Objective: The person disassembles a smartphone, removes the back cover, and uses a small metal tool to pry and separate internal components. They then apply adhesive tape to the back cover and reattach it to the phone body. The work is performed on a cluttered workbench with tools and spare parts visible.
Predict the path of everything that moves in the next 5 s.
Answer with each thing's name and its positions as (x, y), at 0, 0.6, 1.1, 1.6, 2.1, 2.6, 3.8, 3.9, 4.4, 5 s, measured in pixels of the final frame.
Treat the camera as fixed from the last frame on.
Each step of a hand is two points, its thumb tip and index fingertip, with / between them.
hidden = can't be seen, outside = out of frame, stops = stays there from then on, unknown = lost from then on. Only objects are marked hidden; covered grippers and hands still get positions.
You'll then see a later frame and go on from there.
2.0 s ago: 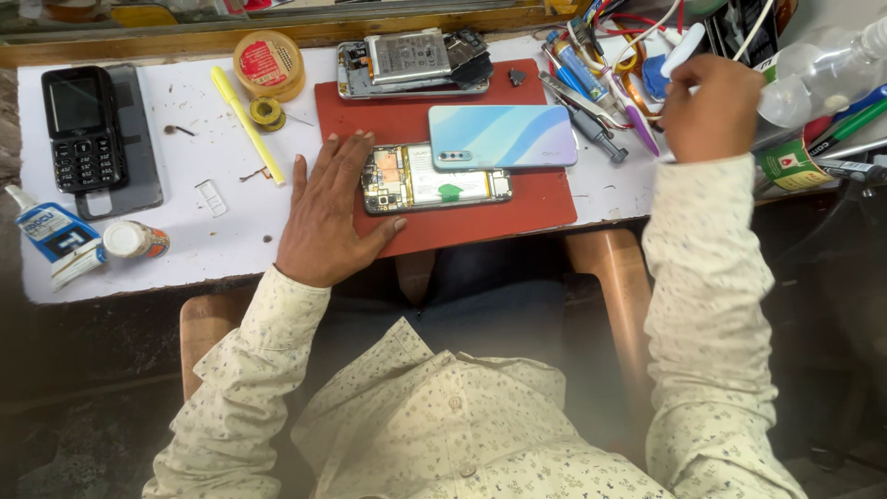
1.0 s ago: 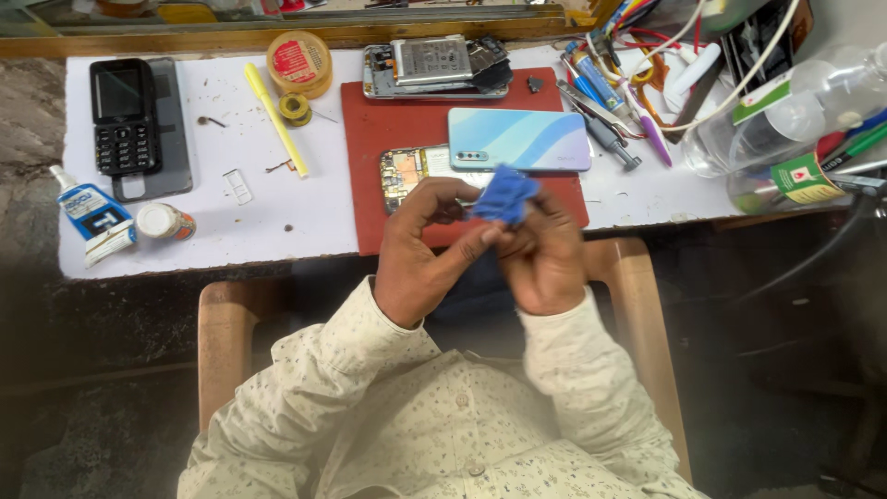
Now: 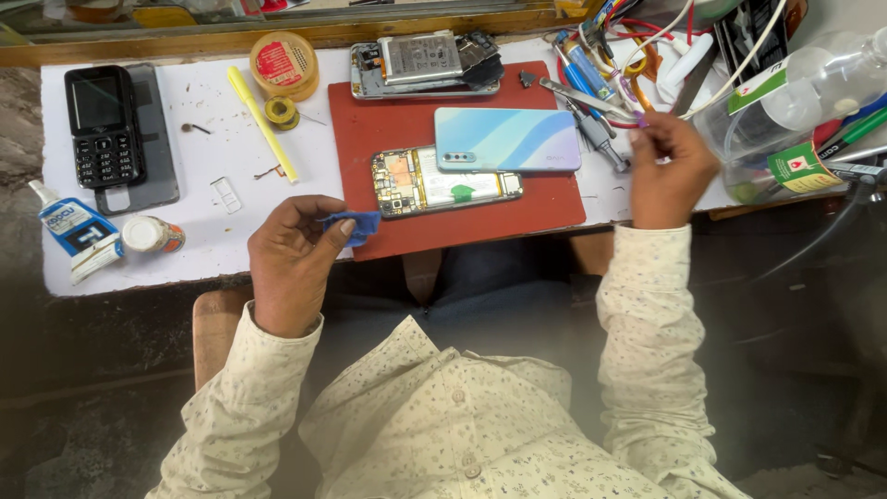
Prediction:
small blue cloth: (356, 226) (367, 220) (368, 219) (387, 236) (392, 218) (395, 221) (401, 219) (402, 220) (401, 220) (389, 222)
gray precision screwdriver: (599, 139) (603, 129) (681, 97) (606, 187) (474, 231) (447, 225) stops
left hand: (347, 224)/(341, 205) (356, 214)/(354, 204) (357, 212)/(357, 203) (377, 227)/(382, 217) (384, 205)/(382, 193) (388, 205)/(382, 194) (394, 198)/(390, 187) (394, 198)/(390, 187) (395, 200)/(391, 187) (383, 201)/(383, 193)
right hand: (627, 133)/(639, 117) (602, 135)/(612, 116) (696, 96)/(695, 89) (588, 184)/(586, 180) (452, 233)/(453, 209) (425, 227)/(422, 201) (428, 220)/(429, 200) (428, 220)/(428, 201) (425, 220)/(427, 200) (422, 224)/(421, 203)

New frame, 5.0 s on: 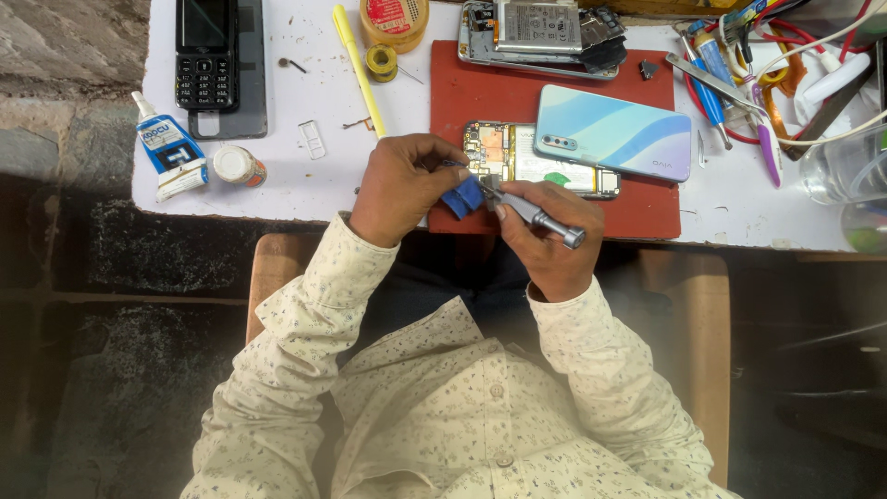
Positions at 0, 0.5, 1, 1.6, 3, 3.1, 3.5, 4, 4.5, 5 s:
small blue cloth: (463, 197) (465, 195) (485, 194) (480, 192) (528, 182) (568, 177) (647, 131) (640, 130) (648, 135) (650, 129)
gray precision screwdriver: (532, 213) (532, 209) (554, 215) (587, 210) (730, 196) (724, 197) (783, 180) (749, 141) (733, 140) (722, 136)
iridescent blue phone back cover: (613, 133) (613, 133) (613, 133) (613, 133) (650, 161) (644, 166) (636, 175) (628, 175) stops
left hand: (463, 174)/(463, 165) (465, 173)/(465, 161) (484, 171)/(481, 160) (480, 171)/(480, 160) (530, 161)/(528, 156) (577, 153)/(573, 146) (669, 108)/(666, 97) (653, 97)/(660, 94) (659, 102)/(667, 96) (645, 99)/(659, 91)
right hand: (502, 205)/(506, 184) (500, 202)/(504, 181) (521, 203)/(527, 186) (553, 193)/(558, 170) (695, 185)/(701, 174) (690, 187)/(690, 179) (772, 172)/(751, 148) (722, 135)/(724, 122) (697, 136)/(710, 116) (690, 133)/(696, 115)

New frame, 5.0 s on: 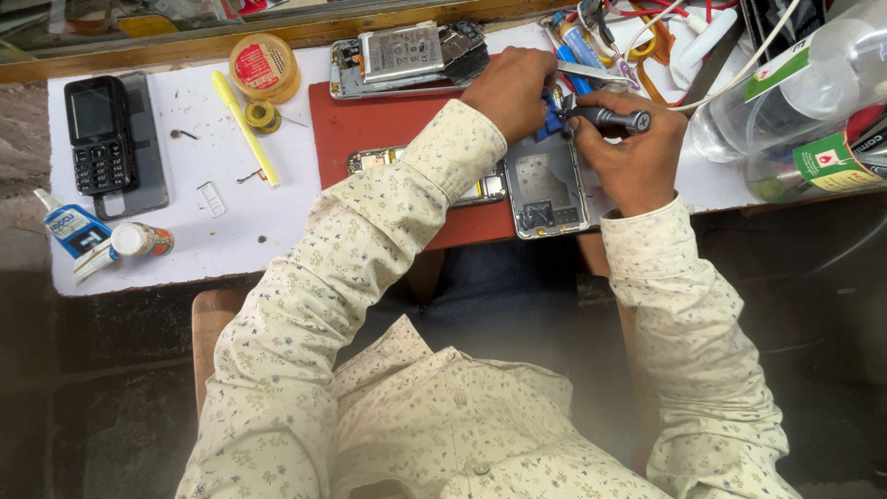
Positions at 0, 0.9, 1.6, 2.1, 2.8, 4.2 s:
small blue cloth: (550, 122) (552, 113) (552, 110) (552, 111) (306, 77) (167, 85)
gray precision screwdriver: (607, 118) (604, 105) (600, 105) (596, 105) (662, 82) (651, 92)
iridescent blue phone back cover: (545, 169) (546, 168) (548, 167) (547, 165) (545, 158) (505, 185)
left hand: (538, 95)/(548, 84) (543, 82)/(542, 76) (543, 72)/(548, 67) (548, 73)/(547, 67) (292, 63)/(281, 59) (391, 222)/(377, 180)
right hand: (577, 120)/(579, 103) (574, 106)/(579, 85) (569, 106)/(574, 84) (568, 107)/(572, 84) (659, 73)/(656, 64) (503, 266)/(544, 158)

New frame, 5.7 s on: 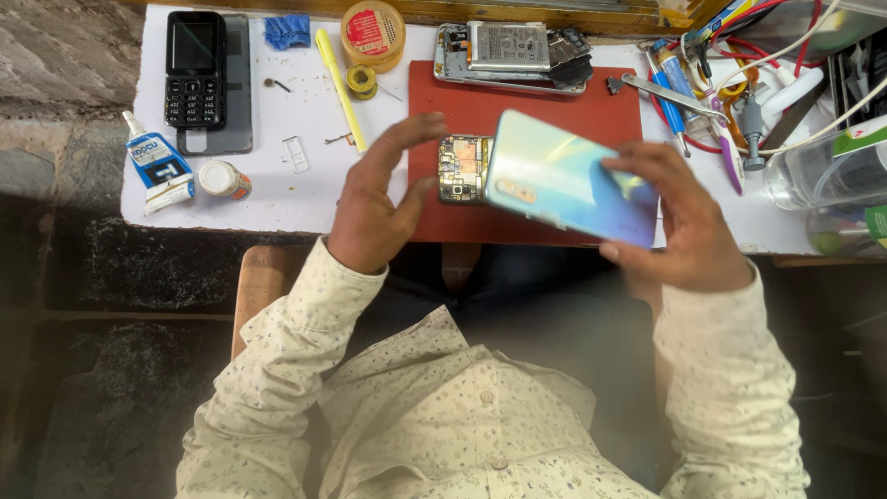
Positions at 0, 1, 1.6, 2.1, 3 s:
iridescent blue phone back cover: (572, 180) (515, 169) (516, 144) (524, 134) (508, 106)
opened smartphone body with white battery: (482, 171) (515, 178) (516, 157) (524, 142) (508, 112)
left hand: (433, 190)/(441, 137) (458, 216)/(460, 160) (473, 178)/(474, 136) (480, 153)/(482, 123) (512, 121)/(516, 99)
right hand: (604, 254)/(602, 173) (551, 219)/(536, 159) (568, 172)/(560, 136) (574, 156)/(577, 125) (529, 124)/(535, 105)

